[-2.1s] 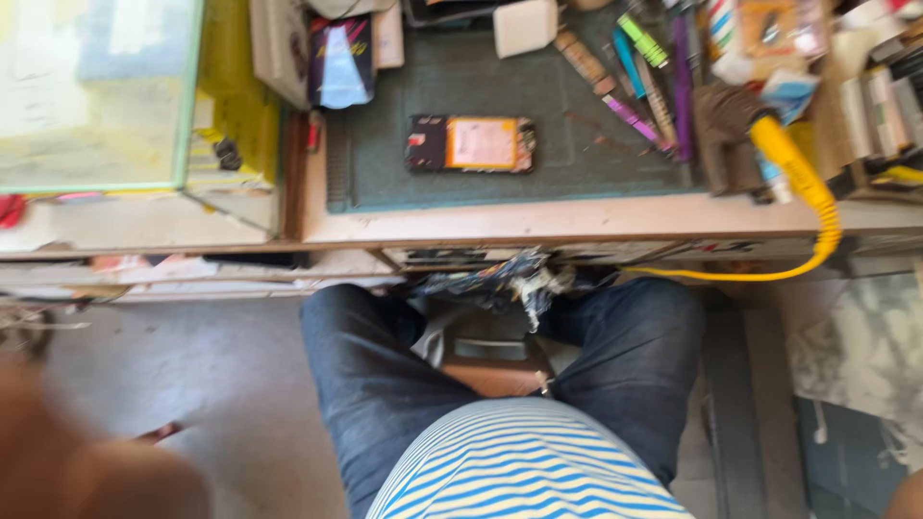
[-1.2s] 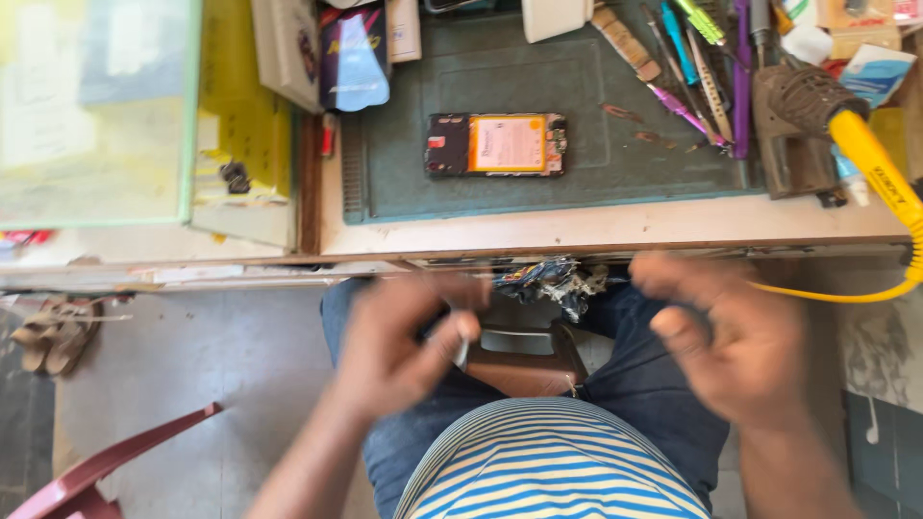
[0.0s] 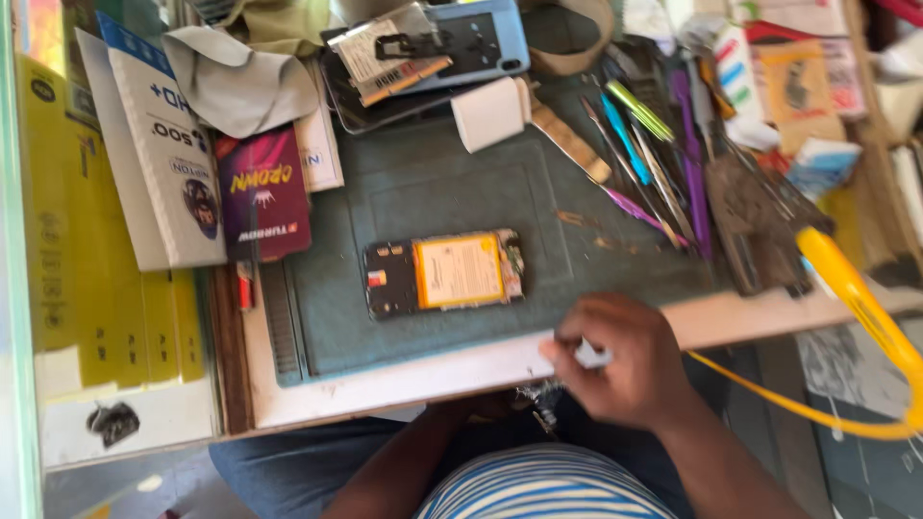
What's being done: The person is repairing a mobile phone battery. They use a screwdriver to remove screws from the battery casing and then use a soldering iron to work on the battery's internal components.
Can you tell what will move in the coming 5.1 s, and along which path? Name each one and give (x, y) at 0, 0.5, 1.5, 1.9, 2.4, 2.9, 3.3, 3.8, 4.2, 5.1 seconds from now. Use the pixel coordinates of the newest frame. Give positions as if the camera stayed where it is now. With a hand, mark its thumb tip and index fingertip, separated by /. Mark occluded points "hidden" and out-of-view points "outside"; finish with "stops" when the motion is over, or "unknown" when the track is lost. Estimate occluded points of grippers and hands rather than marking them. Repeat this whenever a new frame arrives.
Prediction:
opened black phone with orange battery: (443, 274) (443, 274) (448, 287) (450, 284) (454, 289) (451, 288) (453, 289) (449, 298) stops
left hand: (506, 376)/(498, 340) (491, 382)/(485, 318) (471, 326)/(464, 239) (470, 324)/(491, 235) (472, 330)/(504, 238) (472, 331)/(505, 237) (474, 328)/(504, 236) (486, 285)/(504, 242) (489, 267)/(500, 244) (486, 245)/(486, 235)
right hand: (553, 352)/(576, 352) (575, 278)/(594, 291) (521, 312)/(535, 212) (521, 313)/(537, 214) (523, 316)/(535, 232) (531, 292)/(533, 244) (541, 279)/(530, 247) (543, 274)/(531, 248) (540, 272)/(534, 240) (530, 261)/(525, 240)

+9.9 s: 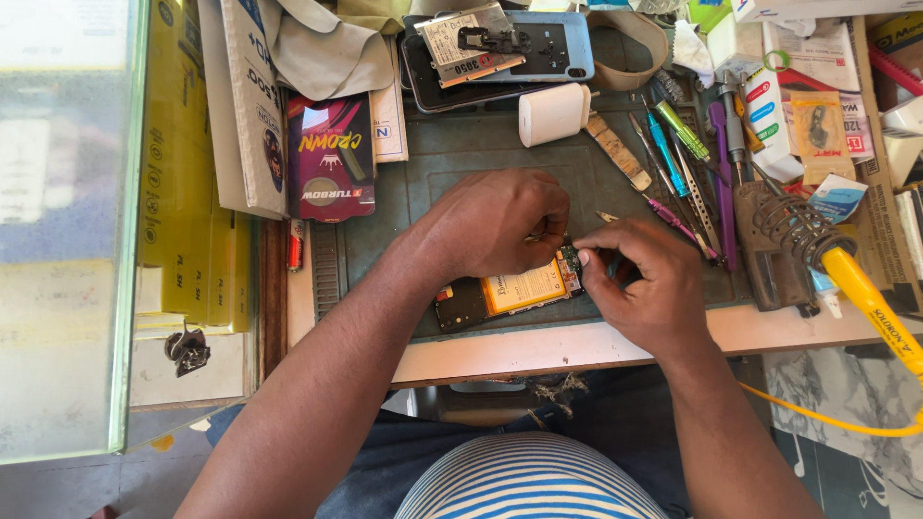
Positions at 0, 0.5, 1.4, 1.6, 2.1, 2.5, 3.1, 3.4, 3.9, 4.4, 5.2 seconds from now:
right hand: (585, 254)/(583, 243) (576, 263)/(576, 248) (572, 263)/(568, 248) (572, 263)/(570, 250) (573, 258)/(570, 249) (566, 263)/(567, 249) (573, 261)/(570, 248) (579, 254)/(578, 243) (574, 256)/(573, 247) (568, 263)/(567, 248) (576, 254)/(574, 246)

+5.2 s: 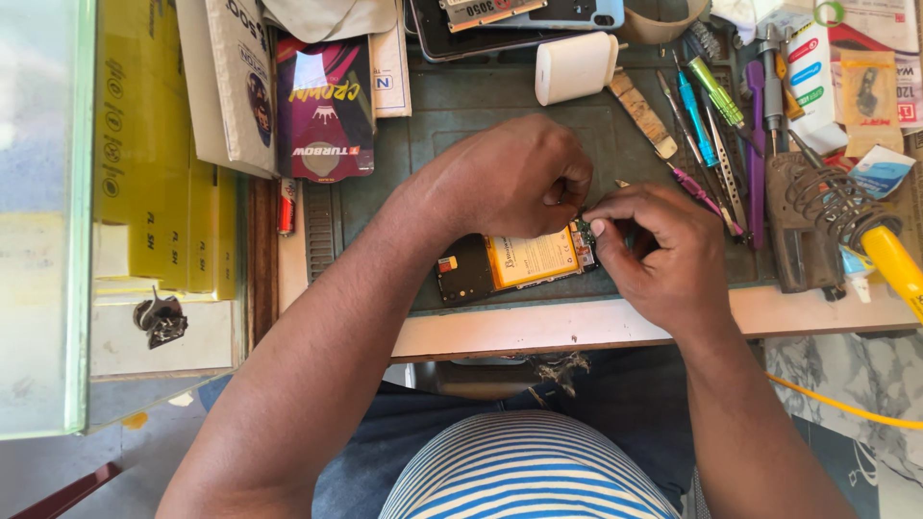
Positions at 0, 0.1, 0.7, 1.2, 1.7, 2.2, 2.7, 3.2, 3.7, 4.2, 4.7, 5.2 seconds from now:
left hand: (564, 212)/(561, 207) (563, 211)/(561, 206) (567, 208)/(567, 197) (567, 209)/(567, 195) (564, 210)/(562, 197) (566, 208)/(563, 197) (556, 193)/(559, 181) (562, 190)/(561, 176) (502, 203)/(503, 190) (507, 211)/(504, 198) (551, 203)/(536, 191) (562, 200)/(540, 188)
right hand: (598, 223)/(596, 213) (600, 221)/(599, 213) (603, 221)/(600, 214) (601, 230)/(599, 215) (596, 251)/(586, 220) (615, 232)/(600, 213) (611, 241)/(597, 219) (607, 240)/(596, 214) (605, 241)/(596, 215) (603, 239)/(594, 216) stops

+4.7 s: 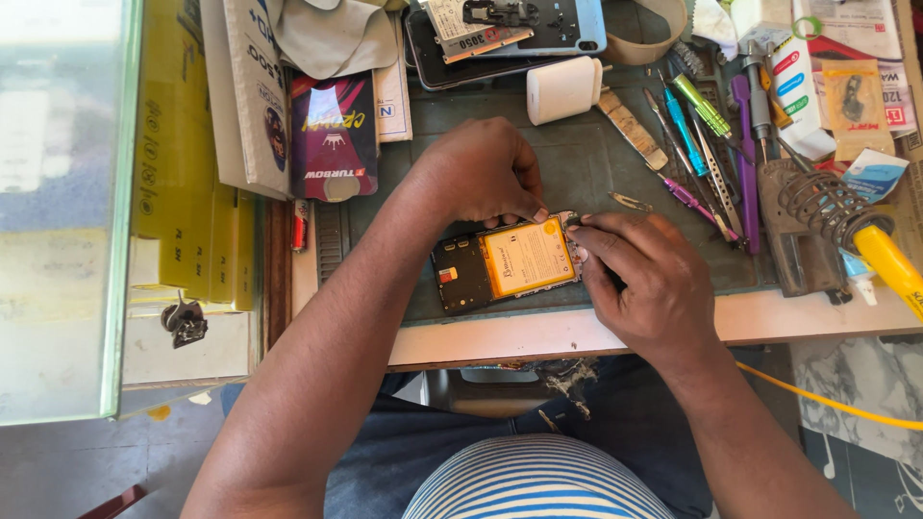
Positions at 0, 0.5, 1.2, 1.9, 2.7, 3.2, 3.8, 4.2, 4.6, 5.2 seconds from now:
small black plastic cover piece: (499, 12) (499, 12) (499, 12) (499, 12) (499, 12) outside (555, 47) (612, 224) (634, 227) (649, 248)
left hand: (539, 218)/(525, 208) (550, 215)/(529, 205) (544, 217)/(539, 202) (544, 210)/(545, 182) (573, 289)/(562, 217) (571, 296)/(566, 217) stops
right hand: (587, 250)/(578, 228) (584, 251)/(575, 228) (580, 250)/(574, 231) (589, 248)/(585, 229) (592, 175)/(593, 153) (506, 2)/outside (582, 88)/(595, 53) (626, 236)/(623, 193) (641, 236)/(633, 209) (639, 261)/(633, 201)

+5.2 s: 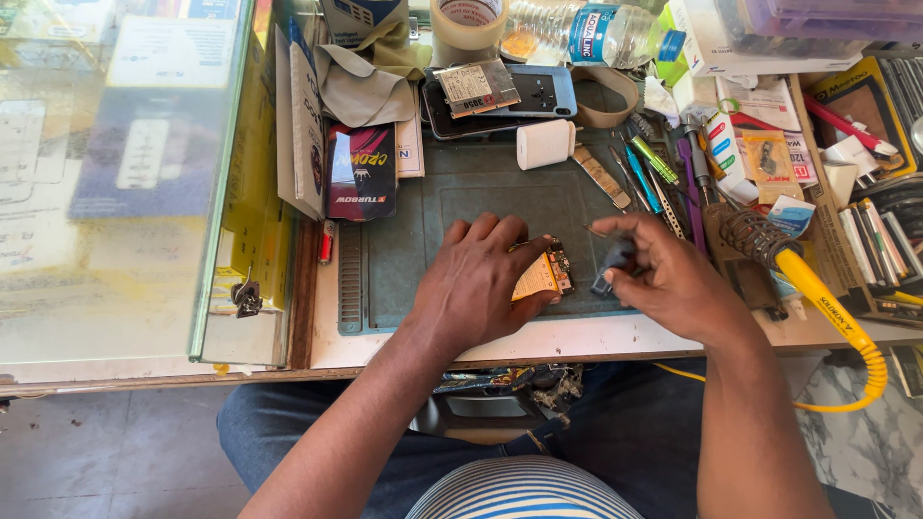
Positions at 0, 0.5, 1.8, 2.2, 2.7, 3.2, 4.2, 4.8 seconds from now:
small black plastic cover piece: (613, 268) (575, 260) (561, 263) stops
right hand: (606, 279)/(598, 231) (586, 265)/(574, 228) (569, 262)/(562, 230) (566, 265)/(559, 233) (573, 303)/(549, 225) (573, 301)/(550, 225) (570, 299)/(549, 239) (575, 294)/(576, 230)

